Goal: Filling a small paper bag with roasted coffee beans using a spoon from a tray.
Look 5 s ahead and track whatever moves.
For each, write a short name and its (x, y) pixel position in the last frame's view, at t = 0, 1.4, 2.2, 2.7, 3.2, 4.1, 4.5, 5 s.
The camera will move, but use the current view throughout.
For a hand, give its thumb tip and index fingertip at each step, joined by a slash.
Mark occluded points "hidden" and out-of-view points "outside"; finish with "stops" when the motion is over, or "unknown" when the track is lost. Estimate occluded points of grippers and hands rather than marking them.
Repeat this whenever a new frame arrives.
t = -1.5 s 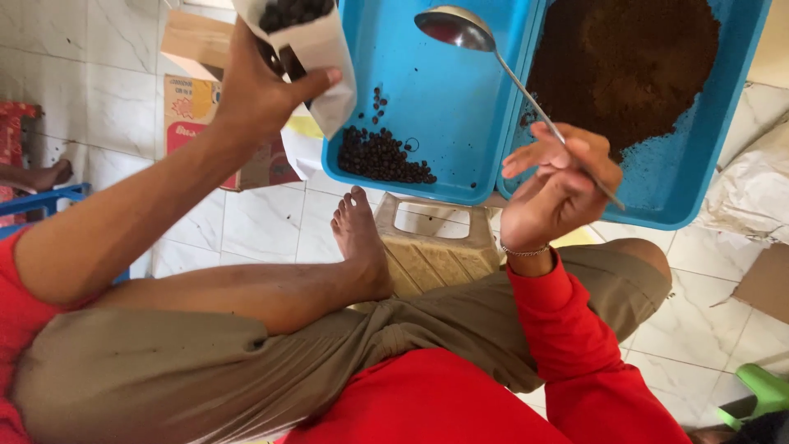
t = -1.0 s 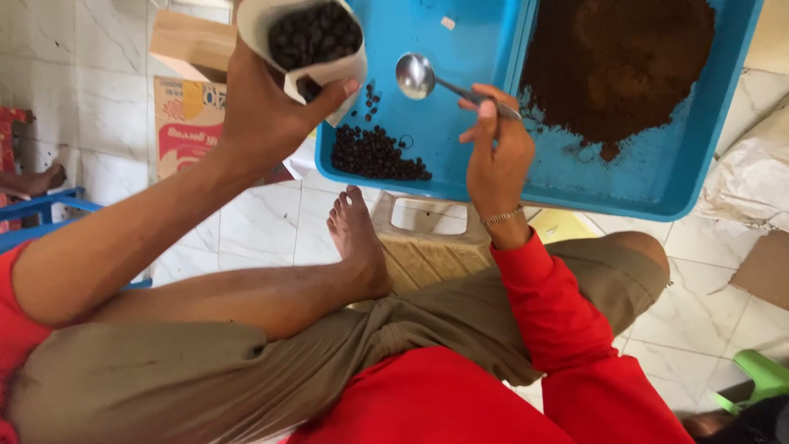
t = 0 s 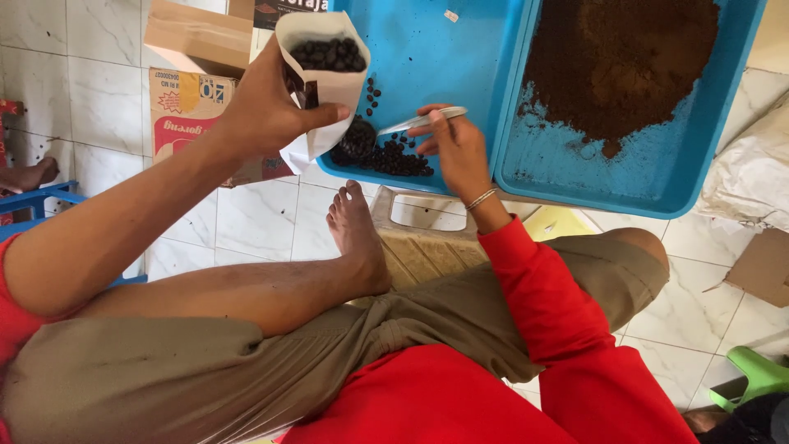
Toraja paper coffee pouch: (323, 86) (347, 102) (325, 69) (316, 69) (313, 69) (346, 127) (358, 115) (365, 86)
long metal spoon: (397, 128) (402, 130) (455, 138) (393, 139) (401, 124) (497, 65) (443, 94) (475, 82)
left hand: (348, 113)/(322, 46) (370, 129)/(351, 60) (355, 97)/(309, 35) (348, 90)/(301, 35) (340, 89)/(297, 29) (357, 162)/(363, 100) (371, 144)/(365, 82) (388, 118)/(359, 47)
right hand: (435, 110)/(420, 114) (443, 172)/(430, 188) (465, 112)/(467, 123) (417, 123)/(410, 124) (441, 103)/(423, 108) (575, 71)/(541, 54) (512, 136)/(488, 114) (600, 185)/(563, 146)

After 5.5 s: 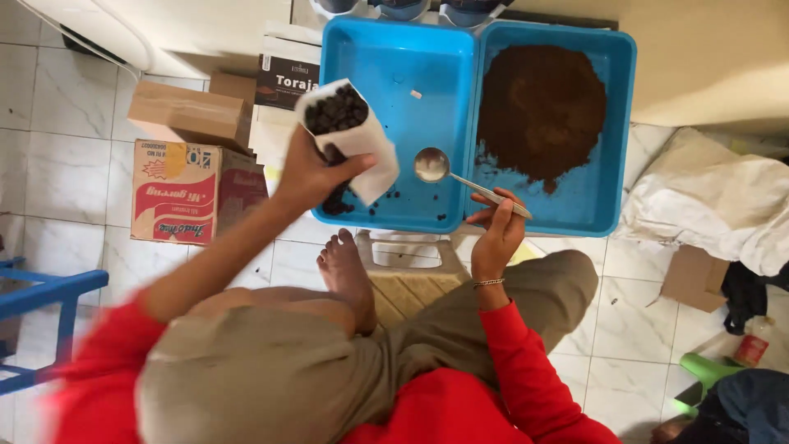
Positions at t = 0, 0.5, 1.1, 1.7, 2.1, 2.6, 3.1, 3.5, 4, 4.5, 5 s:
Toraja paper coffee pouch: (350, 138) (360, 134) (371, 120) (373, 125) (414, 174) (398, 183) (386, 224) (387, 245) stops
long metal spoon: (466, 184) (455, 198) (448, 221) stops
left hand: (373, 166)/(345, 113) (383, 150)/(351, 96) (389, 137)/(335, 81) (406, 155)/(355, 88) (367, 199)/(364, 127) (363, 172)/(360, 168) (357, 227)/(349, 219) (378, 260)/(375, 223) (378, 241)/(369, 217) (379, 237)/(371, 215) (380, 238)/(374, 221)
right hand: (511, 201)/(495, 192) (482, 230)/(470, 219) (472, 250)/(469, 238) (352, 190)/(410, 132) (372, 214)/(384, 190) (378, 226)/(394, 187) (379, 262)/(391, 219) (386, 268)/(395, 234) (382, 253)/(396, 240) (378, 244)/(390, 242) (377, 236)/(389, 248)

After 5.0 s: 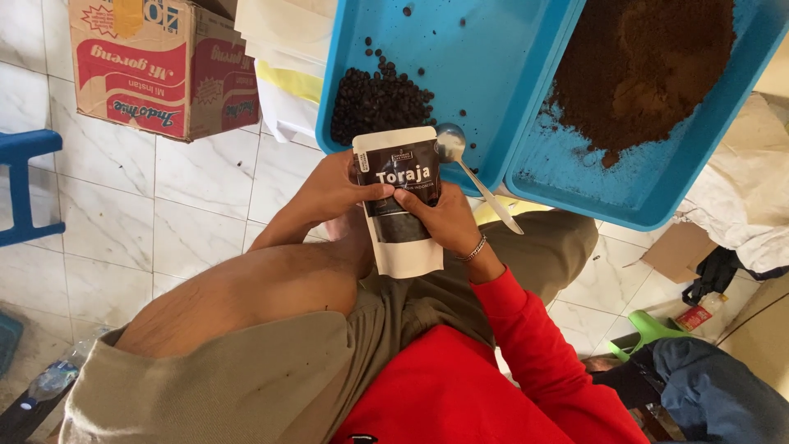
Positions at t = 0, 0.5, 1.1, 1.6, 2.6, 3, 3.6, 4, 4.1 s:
Toraja paper coffee pouch: (401, 201) (402, 191) (410, 187) (409, 184) (398, 183) (401, 181) (397, 177) (394, 180) (395, 184)
left hand: (395, 190)/(390, 162) (394, 182)/(387, 162) (394, 186)/(390, 183) (396, 181)/(394, 178) (395, 186)/(396, 174) stops
right hand: (392, 188)/(403, 201) (408, 168)/(406, 189) (409, 192)/(407, 190) (411, 179)/(409, 181) (398, 176)/(403, 196) (404, 177)/(409, 195) (428, 187)/(424, 212) (406, 189)/(415, 207) (401, 191)/(405, 196)

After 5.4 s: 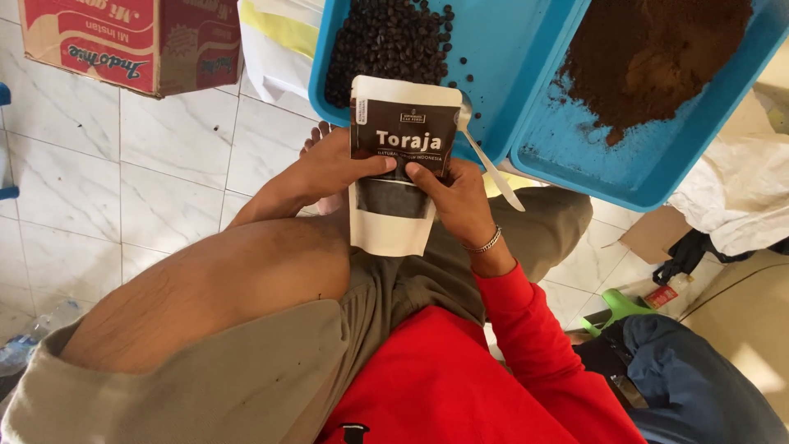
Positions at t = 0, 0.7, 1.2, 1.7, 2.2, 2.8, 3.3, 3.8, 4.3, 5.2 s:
Toraja paper coffee pouch: (399, 164) (399, 157) (401, 146) (396, 150) (405, 158) (408, 142) (398, 179) (415, 144) (407, 131) (402, 125)
left hand: (392, 164)/(401, 141) (385, 119)/(397, 162) (371, 113)/(334, 166) (373, 114)/(346, 174) (381, 154)/(360, 178) (375, 149)/(359, 168) (367, 157)/(368, 171) (368, 145)/(356, 131) (402, 158)/(395, 137) (363, 109)/(396, 135)
right hand: (410, 163)/(422, 189) (413, 139)/(404, 169) (439, 135)/(441, 182) (436, 135)/(419, 169) (437, 147)/(433, 168) (430, 148)/(438, 146) (429, 175)/(426, 170) (433, 169)/(451, 174) (406, 160)/(410, 151) (418, 166)/(419, 166)

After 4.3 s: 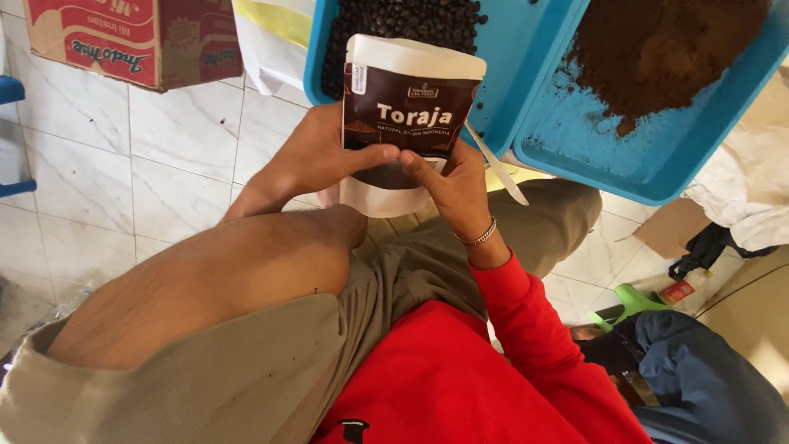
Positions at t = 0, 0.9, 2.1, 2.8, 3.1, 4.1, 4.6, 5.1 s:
Toraja paper coffee pouch: (404, 123) (398, 117) (398, 185) (298, 135) (327, 107) (312, 102) (318, 100) (342, 106)
long metal spoon: (485, 149) (485, 149) (485, 149) (485, 149) (480, 149) (524, 60) (481, 81) (522, 88)
left hand: (398, 151)/(392, 130) (354, 101)/(392, 128) (359, 135)/(354, 139) (249, 62)/(261, 62) (259, 60)/(271, 60) (248, 49)/(266, 62) (261, 52)/(269, 64) (296, 61)/(293, 72)
right hand: (403, 154)/(408, 144) (415, 160)/(416, 160) (411, 186)/(417, 191) (492, 199)/(530, 168) (487, 191)/(496, 183) (577, 92)/(548, 81) (517, 104)/(498, 92) (591, 145)/(574, 120)

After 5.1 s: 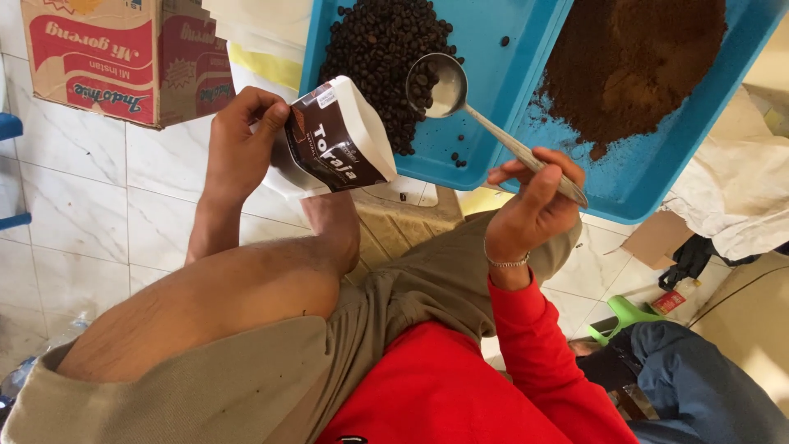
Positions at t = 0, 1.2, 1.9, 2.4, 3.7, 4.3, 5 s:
Toraja paper coffee pouch: (330, 141) (297, 104) (289, 114) (325, 135) (333, 138) (344, 189) (346, 190)
long metal spoon: (491, 127) (479, 114) (465, 124) (496, 123) (412, 197) (409, 226) (407, 220)
left hand: (286, 102)/(284, 111) (227, 85)/(244, 95) (220, 88)/(231, 100) (273, 98)/(273, 108) (268, 108)/(272, 116) (304, 133)/(302, 140) (301, 137)/(304, 137)
right hand: (558, 174)/(542, 151) (526, 161)/(514, 147) (489, 162)/(486, 147) (553, 179)/(540, 157) (467, 259)/(437, 237) (457, 272)/(422, 254) (438, 252)/(418, 238)

